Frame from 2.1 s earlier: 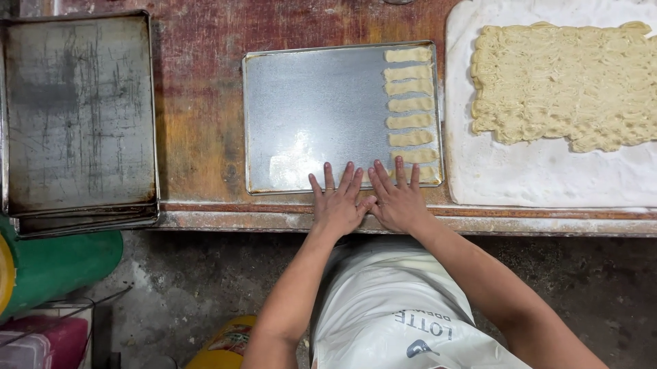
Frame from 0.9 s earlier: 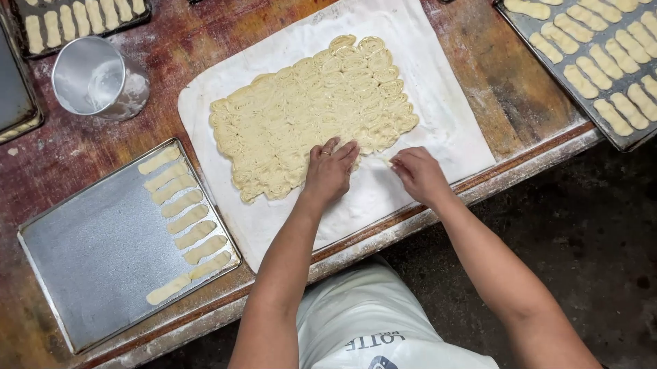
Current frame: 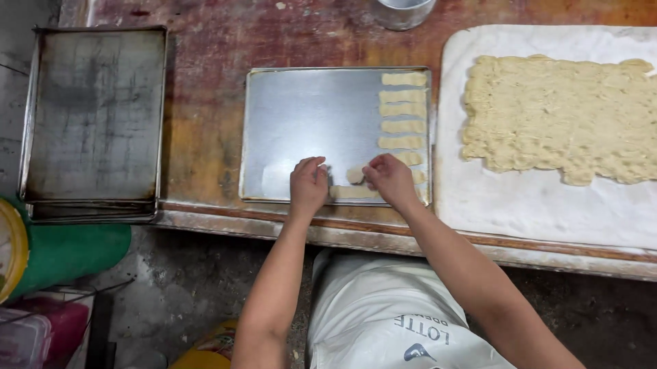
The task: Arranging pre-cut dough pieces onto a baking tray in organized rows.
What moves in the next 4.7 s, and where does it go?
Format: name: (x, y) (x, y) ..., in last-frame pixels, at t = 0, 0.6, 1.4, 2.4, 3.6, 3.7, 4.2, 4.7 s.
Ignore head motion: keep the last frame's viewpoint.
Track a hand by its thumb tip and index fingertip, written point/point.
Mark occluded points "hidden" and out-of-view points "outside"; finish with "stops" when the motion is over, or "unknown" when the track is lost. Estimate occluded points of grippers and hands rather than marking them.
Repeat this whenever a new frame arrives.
pale dough strip: hidden hidden hidden (595, 196) (355, 159) (355, 160) (355, 162) (355, 175)
left hand: (323, 168)/(324, 160) (350, 182)/(352, 173) (357, 196)/(347, 172) (553, 174)/(560, 167) (337, 156)/(339, 149) (341, 166)/(342, 151) (350, 163)/(349, 159) (358, 182)/(351, 157)
right hand: (362, 169)/(369, 166) (360, 181)/(361, 172) (353, 204)/(359, 173) (597, 203)/(595, 201) (372, 160)/(372, 155) (368, 164)/(366, 154) (360, 164)/(361, 162) (356, 188)/(360, 160)

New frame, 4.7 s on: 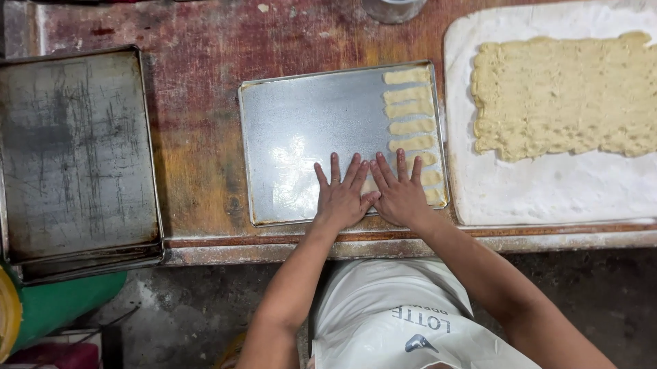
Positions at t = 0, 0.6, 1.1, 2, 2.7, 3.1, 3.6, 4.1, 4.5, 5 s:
pale dough strip: (370, 181) (367, 167) stops
pale dough strip: hidden hidden (644, 141) (602, 142) (365, 151) (365, 151) (366, 168) (368, 149) stops
pale dough strip: hidden hidden hidden hidden hidden hidden hidden hidden (609, 145) (650, 165)
left hand: (379, 192)/(365, 165) (451, 167)/(445, 139) (625, 152)/(630, 136) (591, 151)/(595, 126) (354, 151)/(354, 142) (361, 155)/(359, 146) (378, 171)/(359, 146) (539, 155)/(539, 136) (612, 145)/(620, 138) (644, 158)/outside
right hand: (373, 195)/(373, 165) (513, 175)/(527, 154) (652, 148)/(648, 142) (616, 149)/(620, 139) (377, 149)/(376, 139) (373, 154)/(372, 148) (368, 176)/(371, 146) (572, 158)/(575, 150) (614, 154)/(614, 149) outside

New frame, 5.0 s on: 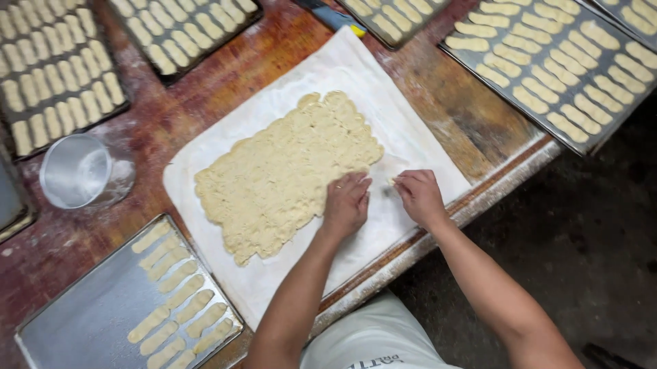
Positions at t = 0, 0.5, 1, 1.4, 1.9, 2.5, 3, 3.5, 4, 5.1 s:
pale dough strip: (391, 184) (217, 252) (163, 293) (155, 299) (152, 321) (141, 309) stops
pale dough strip: hidden hidden hidden hidden hidden hidden (351, 192) (366, 194) (159, 286) (129, 297)
left hand: (366, 195)/(372, 181) (211, 264)/(205, 256) (141, 310)/(141, 300) (140, 315)/(139, 307) (130, 338)/(124, 314) (303, 220)/(299, 206) (332, 195)/(336, 183) (330, 208)/(335, 196) (158, 293)/(145, 283) (118, 304)/(113, 296)
right hand: (397, 185)/(396, 183) (211, 264)/(204, 246) (159, 295)/(160, 285) (145, 307)/(152, 300) (139, 338)/(144, 301) (358, 199)/(355, 194) (359, 199)/(359, 199) (370, 199)/(366, 195) (159, 284)/(157, 265) (132, 300)/(129, 286)

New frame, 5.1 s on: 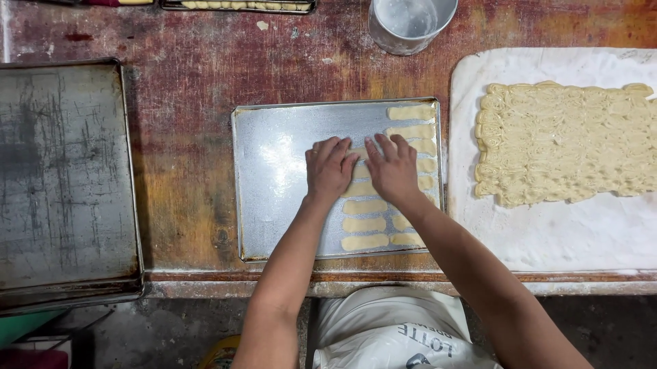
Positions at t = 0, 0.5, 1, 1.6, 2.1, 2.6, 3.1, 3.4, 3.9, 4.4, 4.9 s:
pale dough strip: (358, 153) (359, 169) (360, 162) (362, 153) stops
pale dough strip: hidden hidden hidden (561, 188) (606, 227) (480, 174) (360, 137) (361, 136) (364, 151) (364, 143) (364, 135)
left hand: (356, 154)/(349, 142) (369, 177)/(350, 149) (423, 168)/(401, 139) (559, 189)/(567, 180) (584, 205)/(596, 195) (477, 177)/(477, 167) (351, 133)/(350, 133) (358, 138)/(358, 131) (378, 157)/(361, 130) (374, 157)/(362, 128) (539, 195)/(547, 182)
right hand: (367, 159)/(368, 143) (364, 182)/(368, 150) (493, 216)/(502, 192) (563, 199)/(562, 194) (607, 232)/(607, 232) (492, 181)/(499, 153) (370, 133)/(372, 130) (366, 138)/(367, 134) (367, 161)/(362, 130) (407, 188)/(413, 157) (545, 197)/(541, 190)

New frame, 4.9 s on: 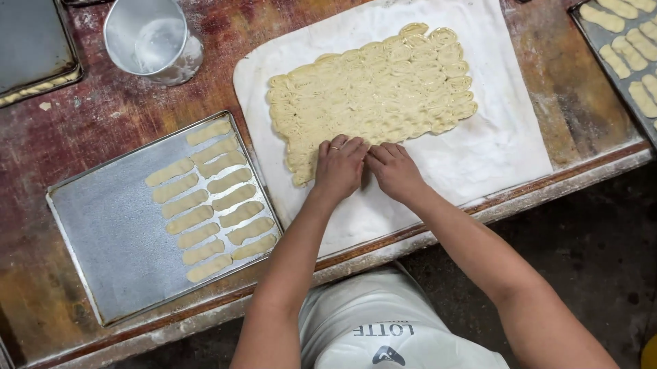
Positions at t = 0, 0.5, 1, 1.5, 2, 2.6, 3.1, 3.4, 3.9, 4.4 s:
pale dough strip: (366, 148) (382, 144) (391, 153) (431, 161) (264, 159) (170, 152) (170, 154) (158, 163) (156, 153) (156, 153)
left hand: (362, 164)/(366, 149) (367, 159)/(371, 145) (354, 161)/(353, 149) (382, 165)/(382, 154) (269, 169)/(258, 149) (155, 162)/(151, 148) (162, 158)/(160, 155) (157, 171)/(149, 149) (155, 172)/(145, 154) (316, 171)/(318, 155)
right hand: (370, 163)/(366, 158) (435, 165)/(432, 161) (393, 164)/(396, 155) (427, 172)/(430, 167) (264, 163)/(265, 141) (182, 148)/(180, 138) (170, 151)/(177, 150) (163, 175)/(154, 148) (168, 181)/(165, 147) (355, 172)/(354, 167)

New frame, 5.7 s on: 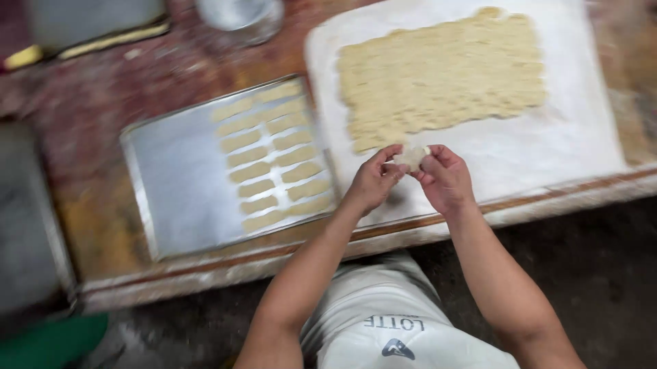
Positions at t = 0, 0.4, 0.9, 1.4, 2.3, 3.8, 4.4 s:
pale dough strip: (412, 157) (235, 223) (222, 232) (214, 240) (220, 234) stops
pale dough strip: hidden hidden hidden hidden (396, 145) (512, 171) (343, 163)
left hand: (402, 170)/(397, 148) (232, 228)/(225, 218) (217, 240)/(213, 230) (204, 251)/(202, 231) (306, 189)/(296, 168) (391, 151)/(395, 142) (342, 173)/(326, 148)
right hand: (422, 158)/(425, 151) (238, 226)/(238, 211) (226, 234)/(226, 226) (212, 257)/(217, 226) (398, 159)/(400, 152) (511, 174)/(522, 172) (346, 170)/(357, 149)

